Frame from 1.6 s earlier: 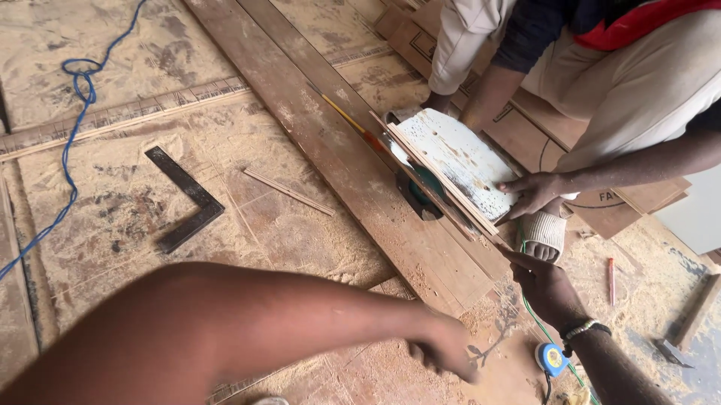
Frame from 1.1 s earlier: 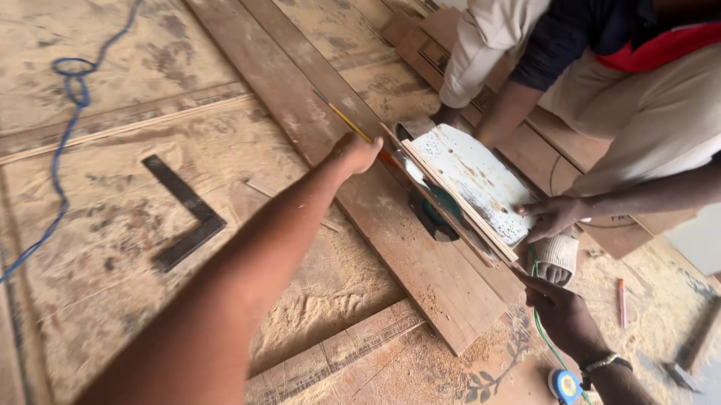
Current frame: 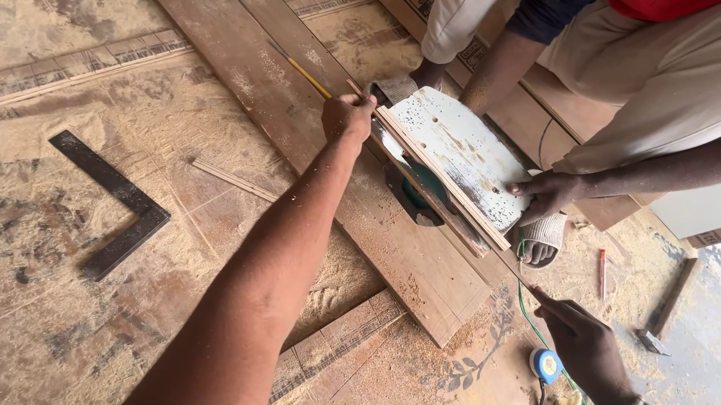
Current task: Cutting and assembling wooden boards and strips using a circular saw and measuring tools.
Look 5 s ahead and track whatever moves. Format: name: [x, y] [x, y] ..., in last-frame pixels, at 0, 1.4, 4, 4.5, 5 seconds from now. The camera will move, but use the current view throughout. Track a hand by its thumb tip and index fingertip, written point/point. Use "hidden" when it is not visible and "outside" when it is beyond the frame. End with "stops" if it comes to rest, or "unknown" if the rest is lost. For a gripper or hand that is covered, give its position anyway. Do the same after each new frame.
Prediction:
thin wooden strip: [439, 183] [431, 164] [623, 361] [579, 342] [587, 349]
left hand: [370, 99]/[368, 107] [383, 100]/[378, 104] outside outside outside
right hand: [543, 316]/[535, 286] [536, 299]/[529, 276] unknown

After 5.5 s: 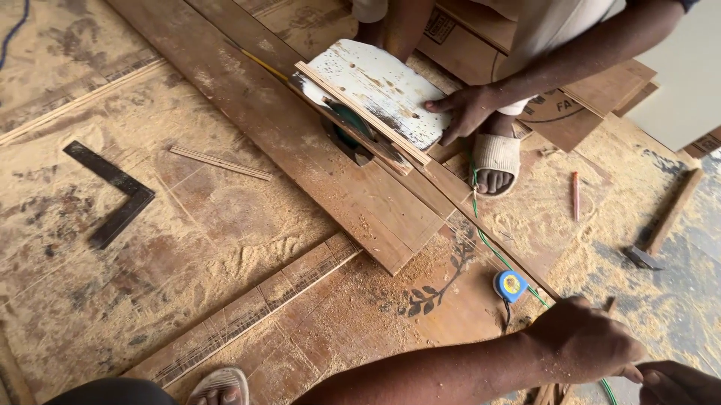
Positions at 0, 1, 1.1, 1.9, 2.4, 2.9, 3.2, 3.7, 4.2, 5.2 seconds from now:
thin wooden strip: [524, 267] [514, 244] [514, 243] [477, 212] [455, 189] [450, 181] [435, 170] [412, 148] [403, 130] [351, 105]
left hand: [638, 388]/[619, 358] [609, 332]/[586, 313] [606, 329]/[588, 311] [566, 291]/[554, 276] [546, 276]/[531, 258] [478, 333]/[513, 286] [319, 345]/[327, 315] [302, 290]/[287, 273] [301, 274]/[291, 257] [322, 277]/[318, 267]
right hand: [647, 369]/[640, 370] [630, 333]/[619, 322] [626, 330]/[616, 320] [585, 303]/[580, 292] [561, 286]/[558, 276] [552, 276]/[547, 261] [538, 259]/[533, 246] [507, 233]/[503, 224] [495, 213]/[488, 199] [452, 232]/[435, 238]

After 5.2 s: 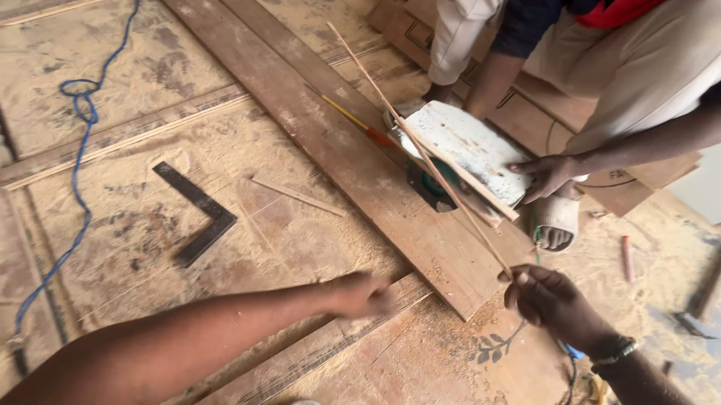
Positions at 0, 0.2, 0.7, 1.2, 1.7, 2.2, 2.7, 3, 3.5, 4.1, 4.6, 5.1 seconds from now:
thin wooden strip: [419, 150] [383, 205] [333, 209] [319, 246] [305, 281] stops
thin wooden strip: hidden hidden hidden hidden outside outside [539, 288] [522, 258] [517, 247] [490, 228] [480, 213] [478, 208]
left hand: [386, 311]/[377, 300] [407, 229]/[408, 233] [360, 227]/[359, 215] [290, 257]/[291, 258] [281, 297]/[265, 284] [331, 314]/[309, 308] [348, 338]/[326, 319] [332, 336]/[313, 325] [332, 342]/[307, 328] [352, 339]/[332, 324] [333, 345]/[318, 334] [336, 347]/[318, 333]
right hand: [521, 277]/[501, 281] [481, 294]/[468, 303] [433, 303]/[426, 291] [604, 373]/[596, 366] outside outside [639, 385]/[632, 361] [608, 340]/[603, 325] [607, 333]/[602, 315] [577, 309]/[570, 294] [568, 290]/[561, 278] [573, 292]/[566, 282]

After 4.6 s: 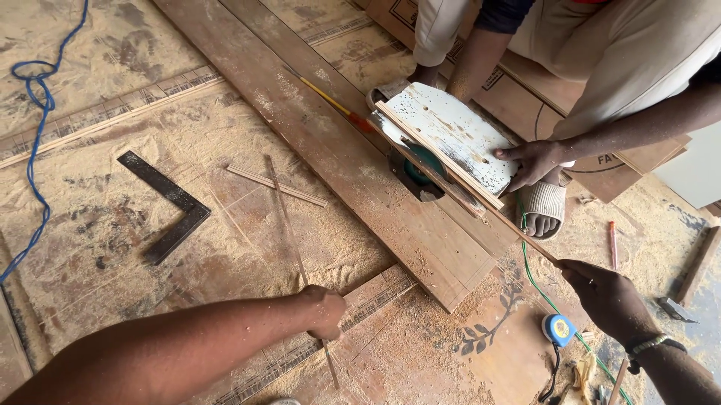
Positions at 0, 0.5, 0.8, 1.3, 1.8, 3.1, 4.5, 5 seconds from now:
thin wooden strip: [479, 197] [477, 192] [492, 208] [469, 188] [483, 194] [462, 186] [481, 188] [493, 200]
left hand: [329, 334]/[313, 324] [332, 337]/[313, 323] [331, 334]/[313, 319] [331, 340]/[312, 325] [329, 337]/[310, 322] [322, 343]/[305, 325] [539, 228]/[539, 259] [517, 215]/[532, 240]
right hand: [568, 276]/[561, 263] [573, 277]/[566, 266] [595, 307]/[588, 294] [568, 280]/[561, 268] [581, 288]/[573, 275] [555, 278]/[550, 266] [533, 238]/[523, 227] [535, 242]/[532, 225]

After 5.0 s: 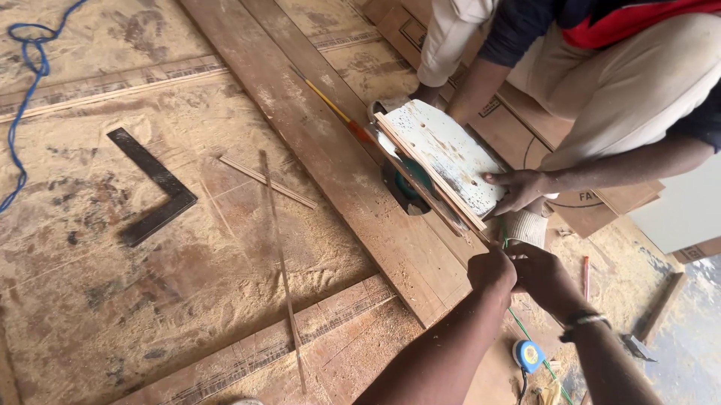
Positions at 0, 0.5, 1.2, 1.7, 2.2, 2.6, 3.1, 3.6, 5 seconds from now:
thin wooden strip: [473, 226] [500, 253] [481, 233] [462, 217] [453, 195] [436, 181] [422, 166] [415, 151] [409, 141]
left hand: [495, 243]/[507, 268] [506, 252]/[522, 281] [512, 323]/[482, 340] [341, 256]/[316, 258] [326, 227]/[298, 220] [353, 156]/[327, 158] [370, 101]/[356, 111] [371, 99]/[361, 111] [367, 82]/[364, 86]
right hand: [510, 270]/[508, 254] [539, 291]/[538, 279] [543, 303]/[529, 302] [529, 289]/[515, 290] [521, 272]/[508, 277] [500, 248]/[492, 265] [489, 238]/[482, 252] [497, 230]/[488, 249] [524, 248]/[509, 255]

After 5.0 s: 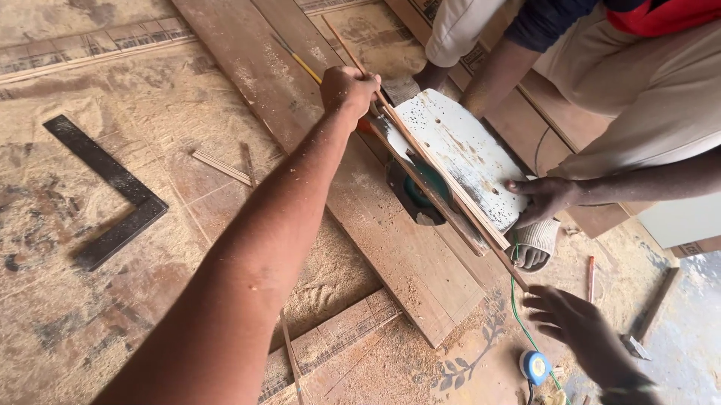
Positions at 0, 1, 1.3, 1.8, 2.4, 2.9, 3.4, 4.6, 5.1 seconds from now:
thin wooden strip: [426, 155] outside outside outside [523, 293] [503, 272] [512, 276] [487, 247] [483, 238]
left hand: [377, 80]/[374, 84] outside outside outside outside/[498, 400] outside outside outside outside
right hand: [554, 290]/[533, 291] [720, 397]/[690, 371] outside outside [619, 403]/[609, 385] [592, 378]/[583, 363] [601, 399]/[596, 385] [576, 362]/[568, 348] [565, 345]/[557, 333]

